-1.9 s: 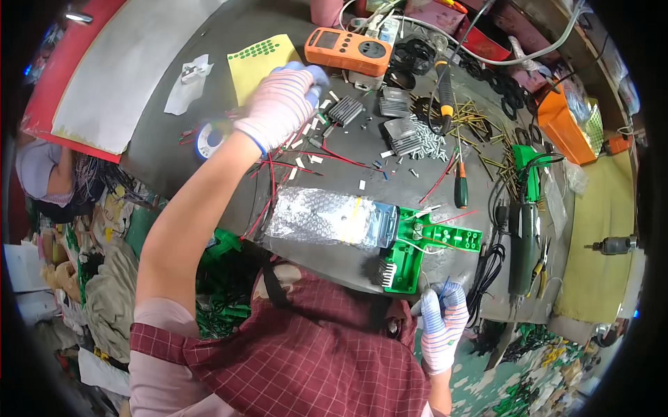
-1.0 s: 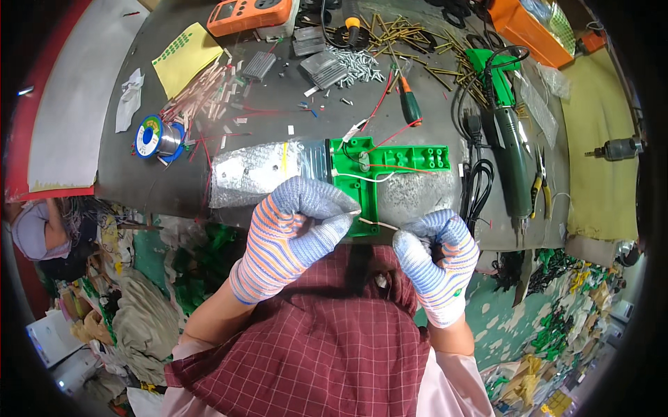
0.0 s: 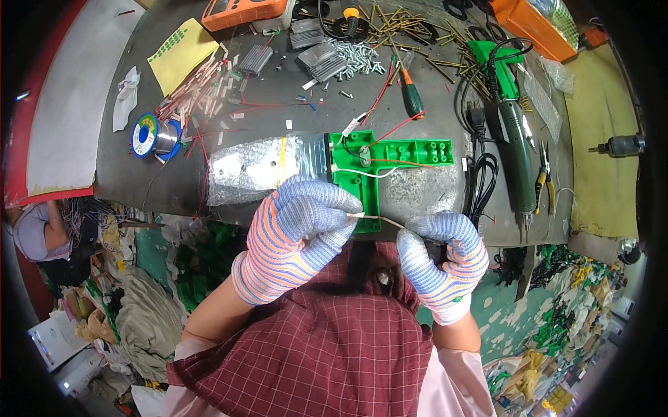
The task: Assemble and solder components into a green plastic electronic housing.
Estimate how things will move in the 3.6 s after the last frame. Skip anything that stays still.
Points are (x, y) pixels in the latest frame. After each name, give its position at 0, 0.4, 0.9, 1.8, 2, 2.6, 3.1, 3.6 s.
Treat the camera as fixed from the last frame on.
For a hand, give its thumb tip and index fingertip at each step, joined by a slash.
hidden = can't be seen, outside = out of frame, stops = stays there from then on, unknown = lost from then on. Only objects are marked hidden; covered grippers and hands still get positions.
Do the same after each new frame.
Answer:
black power cord: (481, 185) (479, 189) (479, 190) (487, 194) (484, 194) (479, 199) (478, 202) (483, 200)
white insulating sleeve: (356, 215) (359, 217) (364, 219) (393, 235) hidden hidden hidden hidden
left hand: (348, 224)/(345, 224) (351, 228)/(344, 225) (353, 232)/(356, 226) (369, 236)/(365, 216) (360, 222)/(353, 212) (268, 288)/(273, 258) (365, 191)/(368, 173) (368, 186)/(370, 169)
right hand: (397, 239)/(413, 229) (377, 249)/(391, 236) (385, 236)/(395, 230) (406, 244)/(415, 220) (385, 240)/(389, 232) (382, 186)/(391, 171) (393, 182)/(391, 190) (389, 150)/(387, 141)

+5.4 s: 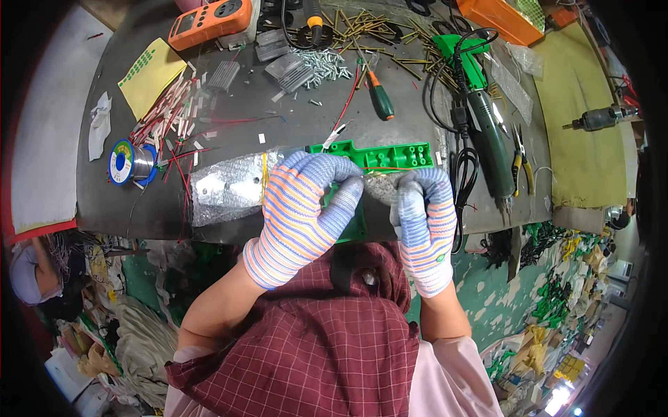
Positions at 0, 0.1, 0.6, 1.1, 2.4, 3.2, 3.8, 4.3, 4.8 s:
white insulating sleeve: hidden hidden hidden hidden hidden hidden (411, 213) (403, 227) hidden
left hand: (355, 188)/(351, 177) (355, 187)/(350, 177) (357, 188)/(355, 174) (357, 190)/(359, 174) (357, 192)/(358, 178) (355, 189)/(356, 180) (336, 199)/(346, 186) (381, 170)/(379, 156) (374, 152)/(371, 146)
right hand: (394, 191)/(395, 184) (398, 184)/(400, 177) (379, 190)/(375, 180) (371, 187)/(373, 177) (374, 200)/(378, 178) (388, 184)/(385, 182) (430, 203)/(419, 197) (421, 217)/(431, 210) (382, 175)/(389, 167)

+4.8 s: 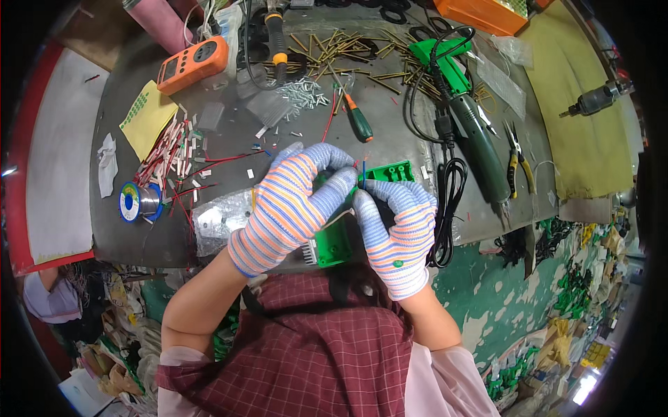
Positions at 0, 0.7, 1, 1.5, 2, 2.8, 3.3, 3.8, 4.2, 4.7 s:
black power cord: (447, 206) (400, 274) (418, 268) (427, 255) (425, 262) (418, 265) (419, 256) (406, 254) (402, 222) (416, 237)
short white insulating sleeve: hidden hidden hidden hidden hidden hidden hidden (291, 136) (259, 135) (307, 150)
left hand: (349, 179)/(348, 172) (352, 183)/(354, 176) (359, 198)/(359, 190) (364, 196)/(359, 191) (359, 203)/(361, 197) (365, 195)/(359, 186) (364, 193)/(358, 186) (374, 206)/(369, 196) (375, 207)/(376, 186) (380, 216)/(377, 188)
right hand: (361, 199)/(366, 191) (380, 190)/(387, 175) (388, 193)/(382, 177) (391, 169)/(404, 197) (388, 185)/(396, 208) (390, 191)/(399, 178) (397, 176)/(400, 192) (400, 172)/(404, 179) (280, 134)/(273, 123) (268, 159)/(269, 138)

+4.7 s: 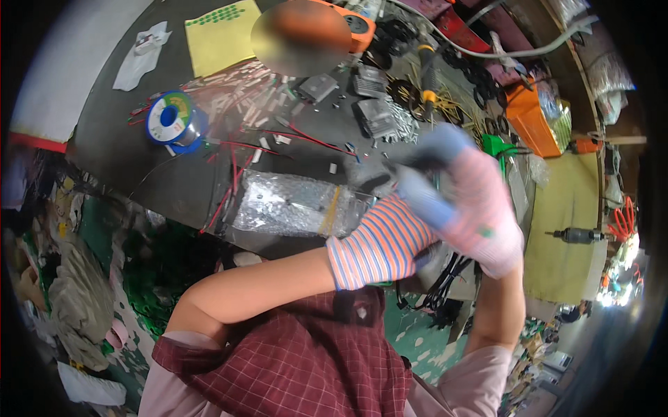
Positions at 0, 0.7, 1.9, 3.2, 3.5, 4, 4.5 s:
green plastic housing with bubble-wrapped metal nozzle: (350, 211) (350, 211) (350, 211) (350, 211) (350, 211) (397, 244) (370, 238)
black power cord: (443, 284) (451, 297) (448, 295) (466, 264) (473, 265) stops
white insulating sleeve: hidden hidden hidden hidden (420, 241) (420, 240) (442, 243)
short white insulating sleeve: (398, 178) (447, 238) (440, 240) (436, 234) hidden hidden hidden
left hand: (422, 258)/(426, 234) (431, 241)/(428, 233) (423, 248)/(425, 232) (424, 240)/(424, 232) (424, 234)/(424, 227) (404, 235)/(411, 226) (177, 233)/(175, 214)
right hand: (408, 181)/(415, 163) (451, 247)/(452, 235) (445, 247)/(447, 236) (396, 288)/(410, 273) (429, 264)/(439, 251) (425, 266)/(441, 252) (383, 316)/(399, 300)

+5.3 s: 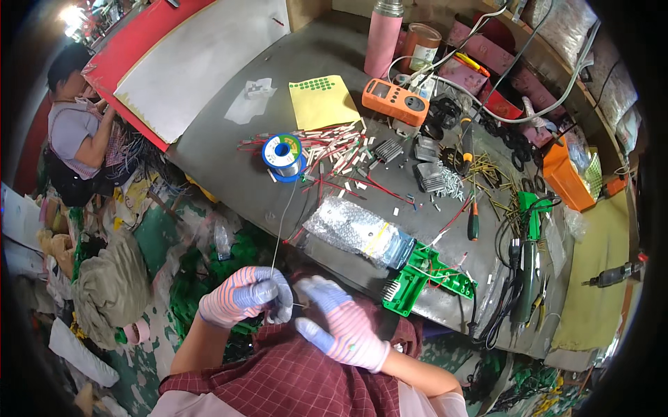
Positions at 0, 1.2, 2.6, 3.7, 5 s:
strand of solder wire: (280, 231) (278, 237) hidden (320, 219) (319, 218)
black and orange soldering iron: (468, 151) (468, 151) (501, 154) (512, 255) (519, 260)
left hand: (274, 286)/(285, 298) (394, 282)/(391, 273) (365, 247)/(364, 243) (411, 244)/(413, 232) (416, 244)/(414, 232)
right hand: (301, 325)/(302, 291) (441, 274)/(441, 267) (487, 150)/(488, 133) (528, 261)/(538, 249) (544, 264)/(547, 252)

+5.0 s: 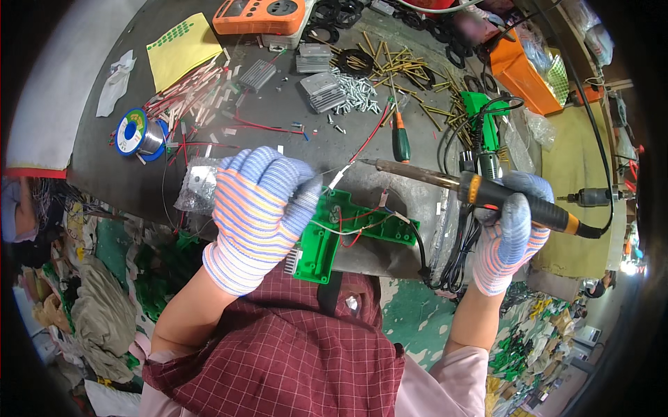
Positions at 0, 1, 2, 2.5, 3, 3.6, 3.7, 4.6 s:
strand of solder wire: (165, 203) (174, 211) (183, 223) (181, 225) (169, 233) stops
black and orange soldering iron: (475, 191) (504, 216) (501, 215) (502, 212) (498, 264) (480, 272) (482, 273) (482, 281)
left hand: (310, 190)/(301, 176) (348, 202)/(345, 192) (356, 200)/(352, 190) (354, 192)/(351, 184) (323, 259)/(317, 251) (332, 249)/(328, 240) (335, 247)/(330, 239) (333, 252)/(331, 245)
right hand: (515, 198)/(517, 176) (544, 224)/(542, 203) (543, 225)/(540, 204) (542, 223)/(541, 198) (540, 274)/(542, 245) (519, 284)/(531, 247) (520, 286)/(533, 250) (521, 295)/(531, 256)

